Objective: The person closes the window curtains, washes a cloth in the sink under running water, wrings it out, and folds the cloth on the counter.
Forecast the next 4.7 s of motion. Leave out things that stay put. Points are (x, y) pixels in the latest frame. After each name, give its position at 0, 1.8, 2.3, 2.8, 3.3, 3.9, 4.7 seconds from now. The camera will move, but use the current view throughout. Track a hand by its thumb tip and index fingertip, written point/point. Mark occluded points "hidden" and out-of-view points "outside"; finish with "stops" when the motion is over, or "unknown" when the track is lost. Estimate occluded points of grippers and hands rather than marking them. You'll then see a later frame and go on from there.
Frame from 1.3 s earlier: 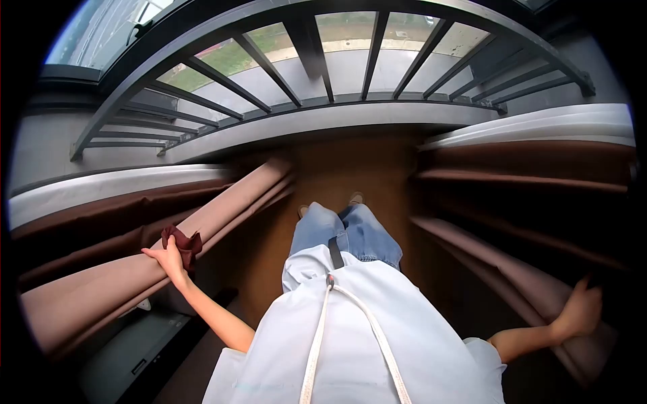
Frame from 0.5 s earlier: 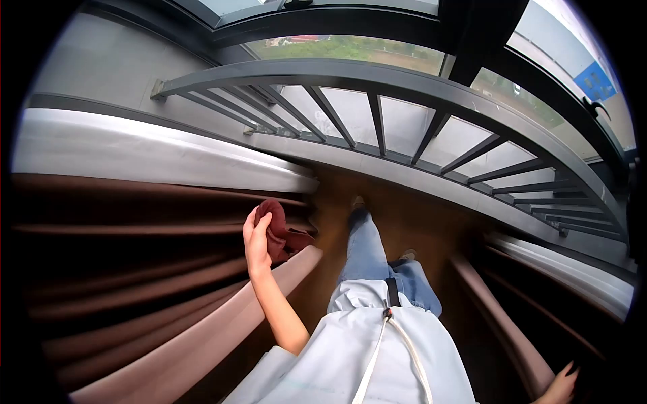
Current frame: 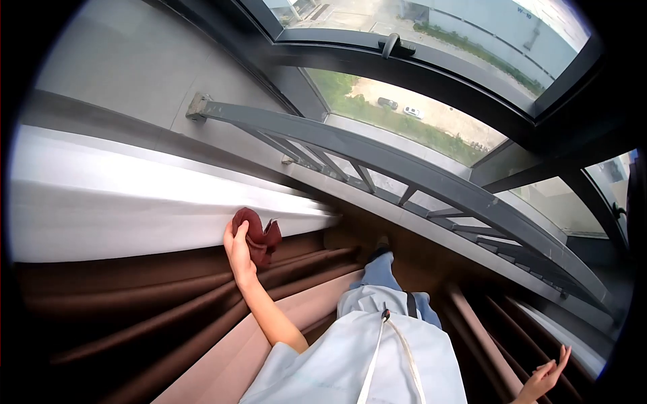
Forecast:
dark maroon cloth: (258, 236) hidden (429, 386) outside outside (498, 358) (540, 331)
brown curtain panel: (500, 343) (500, 343) outside (573, 391) (562, 403) stops

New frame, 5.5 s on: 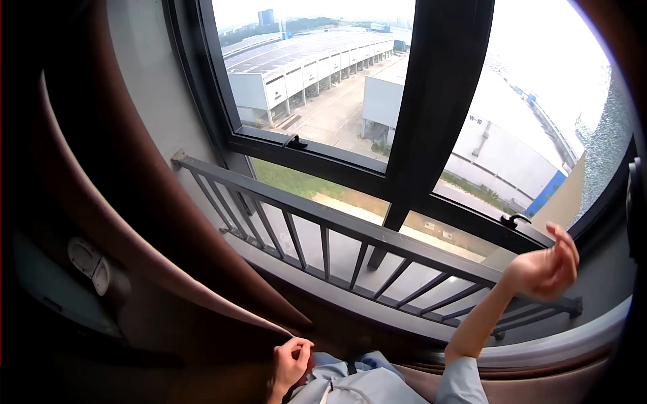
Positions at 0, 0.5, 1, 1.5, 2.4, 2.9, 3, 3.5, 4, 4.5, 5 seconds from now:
dark maroon cloth: (305, 368) (236, 335) (188, 284) hidden hidden hidden hidden hidden outside hidden hidden
brown curtain panel: (142, 227) (137, 258) (126, 221) (165, 254) (52, 88) hidden hidden hidden hidden hidden hidden
brown curtain panel: (526, 379) outside outside outside hidden hidden hidden outside stops
left hand: (309, 344)/(311, 346) (242, 288)/(195, 264) (173, 237)/(175, 231) (297, 282)/(299, 276) (256, 280)/(260, 268) (251, 293)/(256, 278) (252, 299)/(257, 284) outside outside unknown
right hand: (556, 252)/(556, 235) outside outside (221, 345)/(243, 333) (160, 279)/(144, 245) (121, 341)/(122, 316) (149, 341)/(162, 326) outside outside unknown

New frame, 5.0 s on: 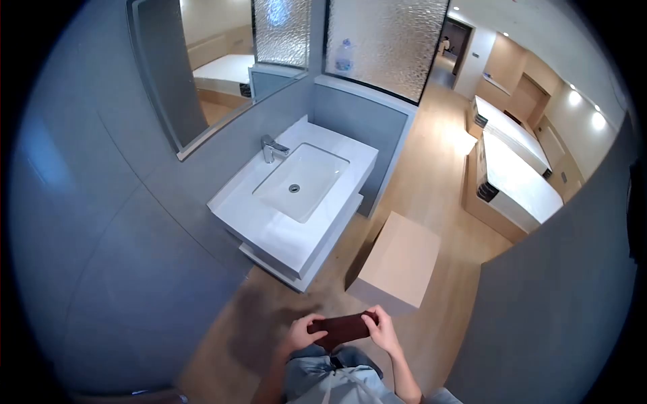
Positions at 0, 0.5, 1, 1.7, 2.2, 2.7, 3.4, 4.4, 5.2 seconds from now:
dark maroon cloth: (342, 329) (320, 215) (298, 172) (300, 193) (301, 181) (298, 184) stops
left hand: (325, 333)/(323, 322) (278, 223)/(279, 220) (282, 180)/(270, 178) (286, 203)/(274, 200) (297, 199)/(284, 198) (300, 196)/(278, 188) (292, 197)/(275, 190) (296, 195)/(290, 186) (298, 204)/(293, 198)
right hand: (364, 317)/(367, 316) (362, 180)/(362, 181) (320, 154)/(320, 150) (307, 180)/(306, 177) (303, 159)/(300, 154) (289, 148)/(285, 148) (292, 146)/(289, 146) (305, 171)/(300, 171) (315, 178)/(311, 178)

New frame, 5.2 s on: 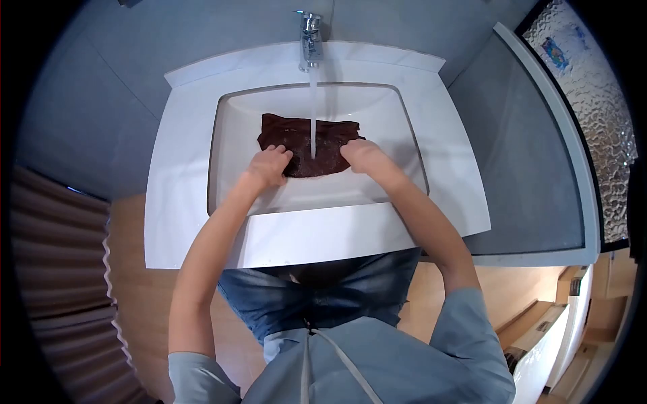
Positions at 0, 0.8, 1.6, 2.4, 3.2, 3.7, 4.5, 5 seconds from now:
dark maroon cloth: (311, 146) (322, 140) (311, 133) (314, 153) (312, 146) (314, 147) (316, 115) (315, 141)
left hand: (279, 177)/(284, 161) (262, 130)/(249, 133) (247, 99)/(248, 97) (238, 105)/(238, 108) (262, 161)/(263, 160) (266, 133)/(263, 127) (265, 116)/(265, 110) (272, 160)/(272, 156)
right hand: (356, 164)/(351, 158) (400, 121)/(395, 119) (377, 89)/(387, 87) (385, 98)/(399, 100) (360, 160)/(364, 157) (352, 130)/(354, 123) (365, 103)/(361, 99) (363, 147)/(359, 147)

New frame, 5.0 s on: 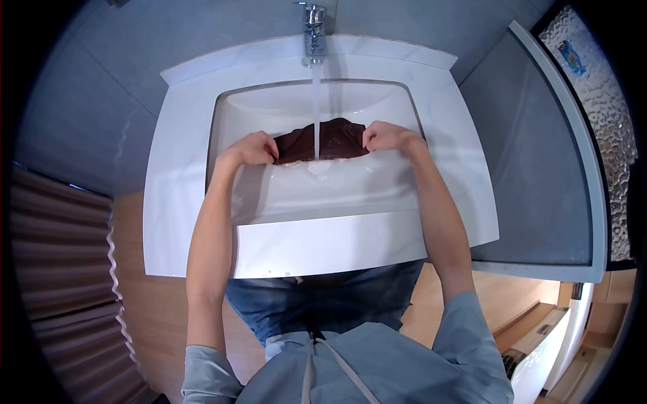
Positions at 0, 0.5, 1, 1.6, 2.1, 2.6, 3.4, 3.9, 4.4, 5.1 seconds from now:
dark maroon cloth: (319, 141) (320, 140) (321, 139) (322, 138) (323, 139) (322, 142) (315, 156) stops
left hand: (274, 161)/(274, 157) (286, 150)/(278, 133) (300, 165)/(304, 132) (300, 154)/(301, 140) (295, 162)/(283, 127) (289, 150)/(284, 140) (295, 167)/(297, 155) (297, 165)/(302, 149) stops
right hand: (371, 148)/(366, 149) (359, 138)/(364, 125) (348, 156)/(341, 130) (346, 149)/(342, 132) (355, 157)/(351, 125) (354, 156)/(348, 131) (332, 163)/(327, 150) (335, 163)/(323, 150) (335, 164)/(321, 147) (336, 163)/(321, 140)

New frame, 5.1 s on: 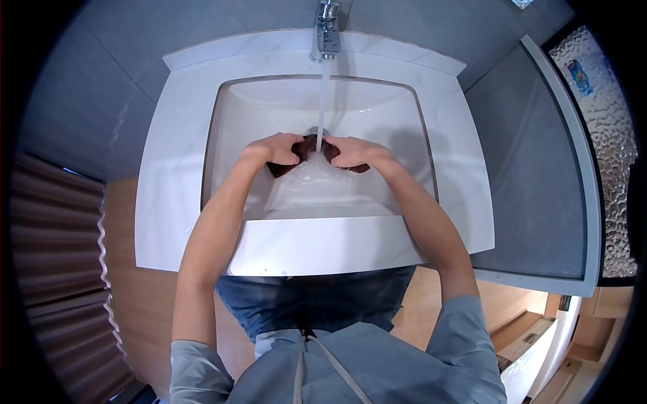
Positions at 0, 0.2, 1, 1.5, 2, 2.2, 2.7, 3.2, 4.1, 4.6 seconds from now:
dark maroon cloth: (316, 150) (316, 150) (317, 136) (323, 131) (319, 151) (323, 151) (323, 149) (324, 150) (309, 153) (328, 138)
left hand: (294, 160)/(304, 145) (294, 159)/(304, 145) (281, 130)/(277, 123) (284, 110)/(287, 103) (279, 143)/(278, 134) (291, 167)/(288, 154) (295, 150)/(295, 147) (291, 163)/(286, 159) (290, 148)/(280, 158) (274, 136)/(274, 131)
right hand: (338, 162)/(324, 137) (339, 163)/(324, 139) (355, 135)/(352, 133) (372, 113)/(363, 103) (367, 135)/(356, 119) (361, 155)/(356, 148) (360, 153)/(357, 155) (365, 134)/(363, 145) (343, 135)/(342, 134) (366, 118)/(369, 120)

